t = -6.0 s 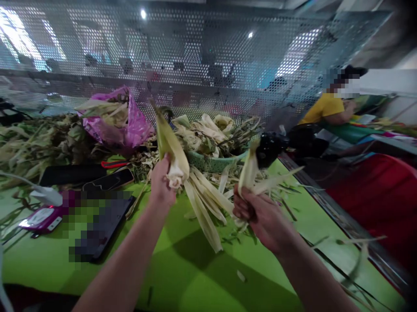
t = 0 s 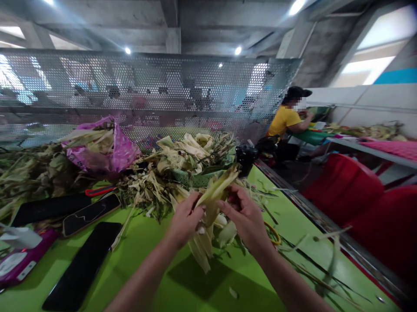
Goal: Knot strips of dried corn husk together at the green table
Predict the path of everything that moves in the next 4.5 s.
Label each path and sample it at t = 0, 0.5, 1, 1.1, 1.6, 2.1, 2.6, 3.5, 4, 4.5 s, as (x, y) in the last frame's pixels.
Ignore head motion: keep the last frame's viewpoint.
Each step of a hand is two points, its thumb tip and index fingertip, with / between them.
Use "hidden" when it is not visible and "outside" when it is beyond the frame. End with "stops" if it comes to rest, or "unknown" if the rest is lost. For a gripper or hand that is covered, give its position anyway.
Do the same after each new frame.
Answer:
corn husk bundle with stalk: (212, 198) (201, 187) (209, 192) (210, 194) (209, 209) (172, 176) (191, 186) (220, 205) (232, 205) (225, 206)
narrow yellow-green husk strip: hidden (226, 206) (244, 192) (240, 186) (242, 182) (278, 179) hidden hidden hidden hidden
left hand: (204, 205)/(209, 203) (191, 191)/(193, 188) (197, 195)/(202, 197) (199, 197)/(202, 200) (208, 206)/(207, 210) (175, 182)/(179, 186) (180, 184)/(187, 180) (209, 203)/(218, 204) (227, 220)/(217, 207) (207, 203)/(214, 205)
right hand: (219, 200)/(223, 189) (223, 214)/(219, 201) (222, 202)/(218, 221) (223, 198)/(225, 220) (230, 199)/(243, 226) (244, 197)/(253, 226) (209, 216)/(206, 199) (221, 206)/(212, 197) (239, 192)/(235, 195) (227, 195)/(230, 205)

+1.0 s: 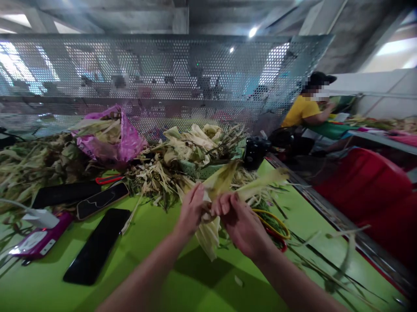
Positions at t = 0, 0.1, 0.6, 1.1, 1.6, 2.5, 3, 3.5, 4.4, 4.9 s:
corn husk bundle with stalk: (218, 184) (219, 186) (218, 201) (180, 167) (200, 177) (230, 198) (243, 198) (236, 198) (247, 192) (259, 201)
narrow yellow-green husk strip: (257, 185) (253, 178) (256, 174) (300, 172) hidden hidden hidden hidden hidden hidden
left hand: (205, 186)/(210, 189) (207, 189)/(211, 192) (217, 198)/(215, 202) (183, 173)/(188, 177) (189, 175)/(196, 171) (219, 195)/(228, 196) (238, 212)/(227, 199) (217, 195)/(224, 197) (215, 187)/(218, 190) (229, 203)/(225, 209)
right hand: (233, 194)/(228, 213) (234, 190)/(235, 213) (242, 192)/(255, 219) (258, 190)/(267, 220) (218, 208)/(214, 191) (232, 199)/(222, 189) (252, 185)/(246, 188) (238, 187)/(241, 198) (242, 183)/(238, 193) (257, 190)/(264, 217)

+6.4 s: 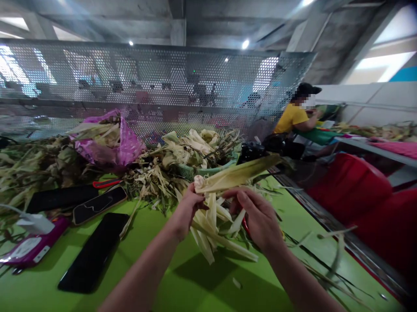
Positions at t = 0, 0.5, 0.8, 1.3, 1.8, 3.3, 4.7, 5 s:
corn husk bundle with stalk: (228, 179) (221, 186) (219, 192) (213, 199) (213, 196) (204, 201) (203, 194) (201, 193)
left hand: (205, 198)/(207, 183) (220, 201)/(215, 191) (214, 195)/(214, 200) (212, 197)/(215, 195) (213, 197)/(212, 200) (207, 190)/(209, 196) (211, 198)/(207, 197) (207, 194)/(207, 197)
right hand: (237, 194)/(227, 197) (222, 201)/(224, 197) (221, 205)/(220, 207) (215, 210)/(214, 212) (213, 211)/(213, 215) (212, 213)/(209, 215) (216, 211)/(211, 212) (216, 211)/(211, 213)

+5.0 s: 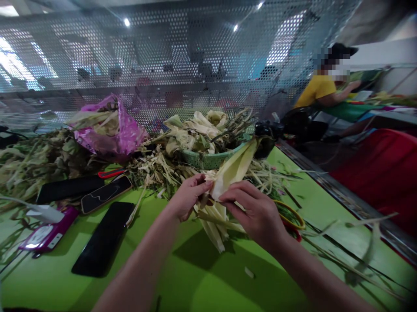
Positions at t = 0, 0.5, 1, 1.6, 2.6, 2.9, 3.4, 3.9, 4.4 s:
corn husk bundle with stalk: (208, 180) (203, 178) (218, 180) (214, 179) (214, 182) (223, 184) (247, 149) hidden hidden
cupped inner husk leaf: (233, 170) (227, 166) (225, 208) (225, 208) (221, 220) (244, 235) (409, 203) (290, 197) (182, 213)
left hand: (216, 181)/(215, 184) (207, 176)/(207, 179) (220, 184)/(223, 180) (212, 175)/(216, 174) (213, 179)/(219, 182) (208, 175)/(212, 179) (257, 153)/(250, 150) (301, 210)/(282, 180) (193, 186)/(198, 181)
right hand: (226, 200)/(221, 202) (228, 201)/(224, 199) (229, 191)/(229, 185) (226, 194)/(227, 200) (224, 202)/(226, 208) (236, 210)/(242, 221) (358, 184)/(349, 186) (276, 179)/(271, 170) (213, 167)/(215, 169)

